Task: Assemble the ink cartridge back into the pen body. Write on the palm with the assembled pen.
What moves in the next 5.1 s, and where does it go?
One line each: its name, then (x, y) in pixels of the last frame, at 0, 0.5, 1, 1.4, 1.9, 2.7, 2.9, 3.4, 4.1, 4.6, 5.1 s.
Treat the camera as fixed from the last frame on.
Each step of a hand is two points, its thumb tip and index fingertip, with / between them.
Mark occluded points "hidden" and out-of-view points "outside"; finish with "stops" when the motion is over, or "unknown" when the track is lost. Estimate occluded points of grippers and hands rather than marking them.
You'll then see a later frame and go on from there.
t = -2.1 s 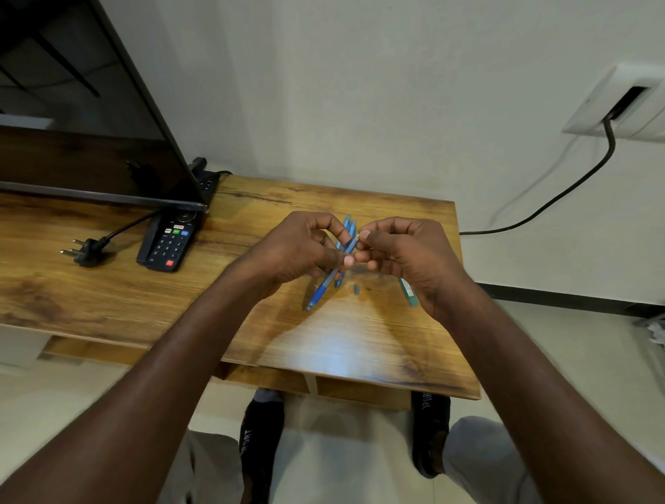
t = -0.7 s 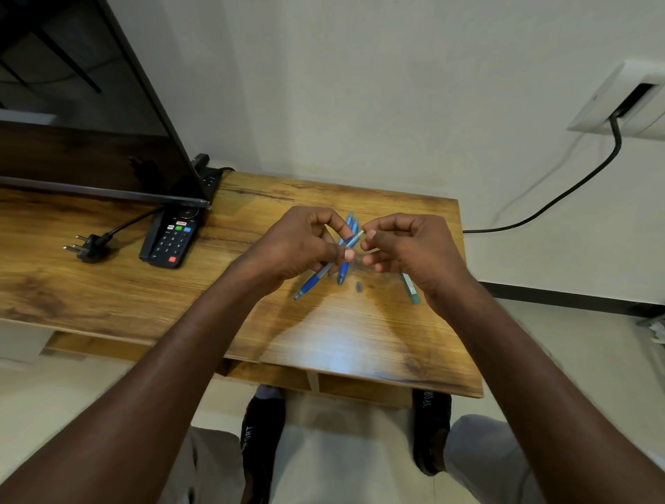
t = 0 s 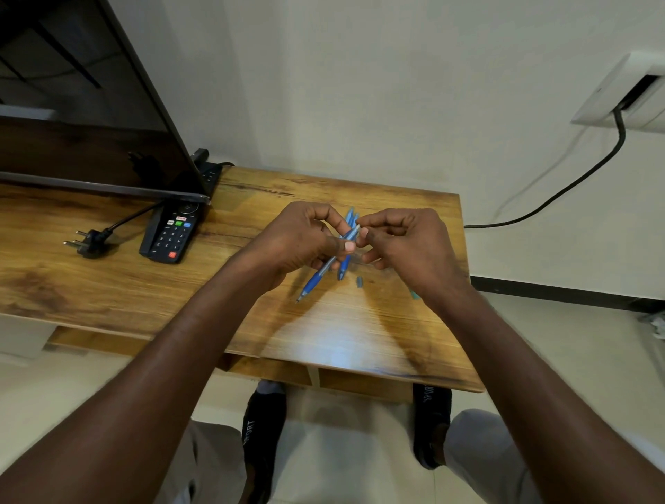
blue pen with dark blue grip: (329, 263) (321, 267) (326, 263) (337, 262) (337, 260) (336, 258) (336, 259) (339, 259) (370, 228) (379, 232) (400, 224)
small translucent blue end cap: (359, 281) (358, 283) (368, 251) (378, 220) (372, 224) (370, 224) (368, 227) (365, 224) (396, 190) (410, 193) (424, 186)
left hand: (349, 251)/(343, 238) (344, 258)/(349, 225) (346, 250)/(356, 220) (356, 253)/(358, 237) (355, 252)/(357, 239) (356, 251)/(355, 239) (355, 251)/(356, 239) (358, 244)/(340, 223) (367, 237)/(362, 240) (372, 251)/(365, 249) (378, 262)/(371, 259)
right hand: (368, 228)/(363, 220) (359, 272)/(362, 266) (371, 263)/(365, 266) (385, 220)/(382, 216) (378, 225)/(376, 221) (378, 224)/(377, 219) (375, 226)/(373, 223) (369, 221)/(364, 217) (397, 188)/(385, 187) (411, 187)/(376, 201) (425, 168)/(390, 217)

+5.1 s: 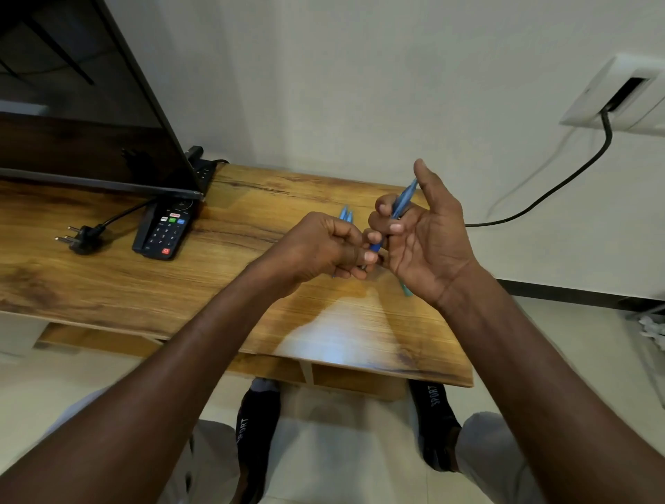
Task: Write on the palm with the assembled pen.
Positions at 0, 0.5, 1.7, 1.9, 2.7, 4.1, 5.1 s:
blue pen with dark blue grip: (392, 221) (407, 182) (417, 178) (418, 179) (401, 176) (411, 170) (411, 166)
small translucent blue end cap: (415, 183) (443, 139) (447, 136) (450, 139) (443, 143) (445, 131) (447, 125)
left hand: (371, 259)/(363, 256) (344, 203)/(359, 242) (355, 200)/(377, 236) (354, 199)/(378, 234) (352, 207)/(378, 238) (347, 210)/(374, 235) (347, 204)/(375, 223)
right hand: (416, 166)/(382, 214) (448, 122)/(402, 171) (445, 128)/(422, 171) (449, 132)/(427, 172) (437, 130)/(414, 167) (440, 119)/(429, 163) (444, 123)/(427, 157)

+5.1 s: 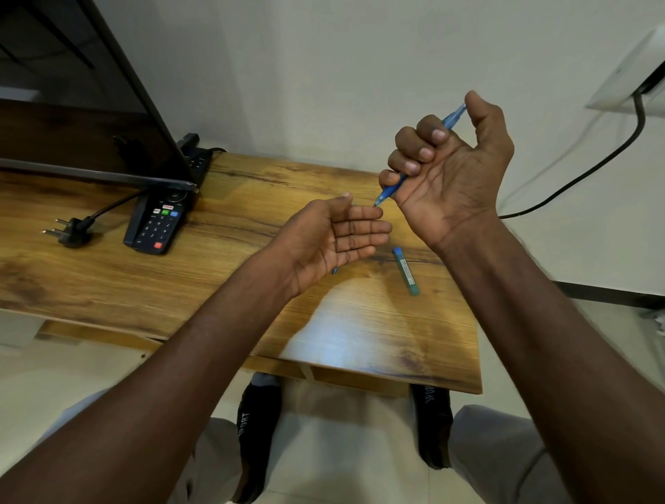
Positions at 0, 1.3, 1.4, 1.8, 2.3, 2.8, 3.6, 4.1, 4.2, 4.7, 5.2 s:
blue pen with dark blue grip: (420, 155) (423, 158) (421, 159) (417, 154) (417, 154) (418, 155) (421, 153) (419, 157) (418, 157) (423, 166) (421, 168)
small translucent blue end cap: (461, 108) (466, 116) (463, 118) (457, 106) (458, 109) (459, 110) (461, 106) (458, 113) (457, 115) (466, 128) (462, 130)
right hand: (459, 106)/(438, 145) (463, 112)/(444, 147) (460, 114)/(442, 149) (454, 105)/(437, 145) (459, 102)/(439, 143) (460, 101)/(439, 140) (461, 92)/(439, 145) (455, 97)/(439, 147) (458, 96)/(440, 146) (457, 107)/(447, 157) (457, 113)/(444, 157)

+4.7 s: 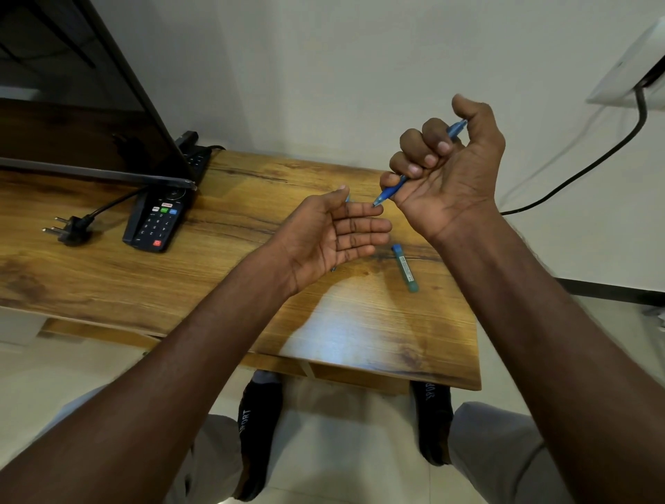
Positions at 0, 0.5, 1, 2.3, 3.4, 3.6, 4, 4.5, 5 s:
small translucent blue end cap: (463, 123) (460, 125) (457, 124) (460, 111) (457, 107) (454, 103) (459, 109) stops
right hand: (455, 102)/(445, 153) (455, 108)/(442, 153) (451, 109)/(439, 150) (457, 100)/(440, 138) (456, 100)/(439, 134) (454, 98)/(436, 133) (459, 104)/(441, 138) stops

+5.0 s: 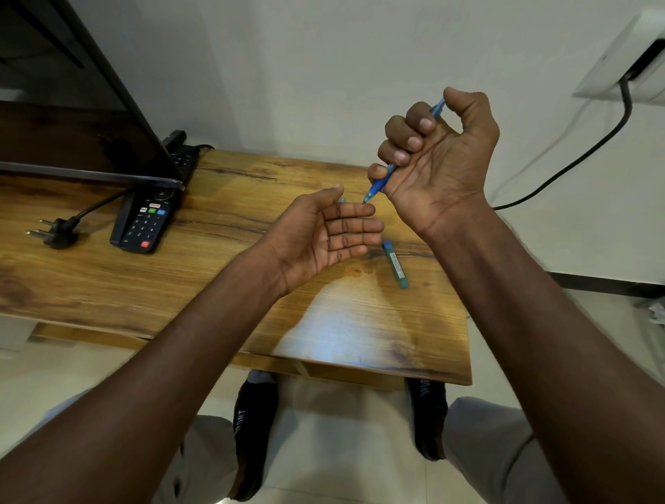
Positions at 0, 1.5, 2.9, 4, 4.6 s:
small translucent blue end cap: (442, 103) (440, 103) (439, 90) (431, 97) (419, 99)
right hand: (441, 99)/(426, 134) (439, 99)/(423, 134) (437, 92)/(422, 132) (431, 94)/(418, 134) (415, 93)/(411, 136)

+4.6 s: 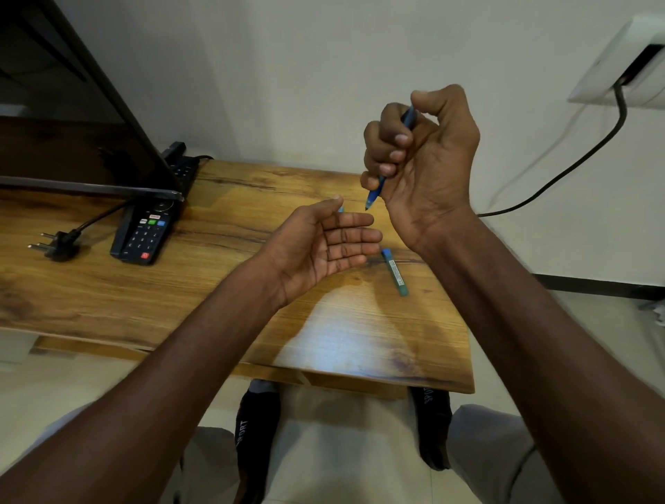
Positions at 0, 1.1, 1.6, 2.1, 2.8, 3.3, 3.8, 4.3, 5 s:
blue pen with dark blue grip: (391, 157) (397, 160) (398, 160) (396, 161) (395, 161) (394, 165) (403, 169) (398, 164) (400, 174)
small translucent blue end cap: (412, 109) (433, 112) (436, 113) (432, 116) (429, 115) (427, 119) (438, 125) (435, 116) (439, 132)
right hand: (409, 103)/(405, 145) (431, 108)/(417, 143) (436, 108)/(422, 143) (433, 108)/(419, 143) (429, 108)/(418, 145) (427, 111)/(417, 145) (440, 118)/(423, 148) (439, 102)/(418, 148) (427, 115)/(428, 159)

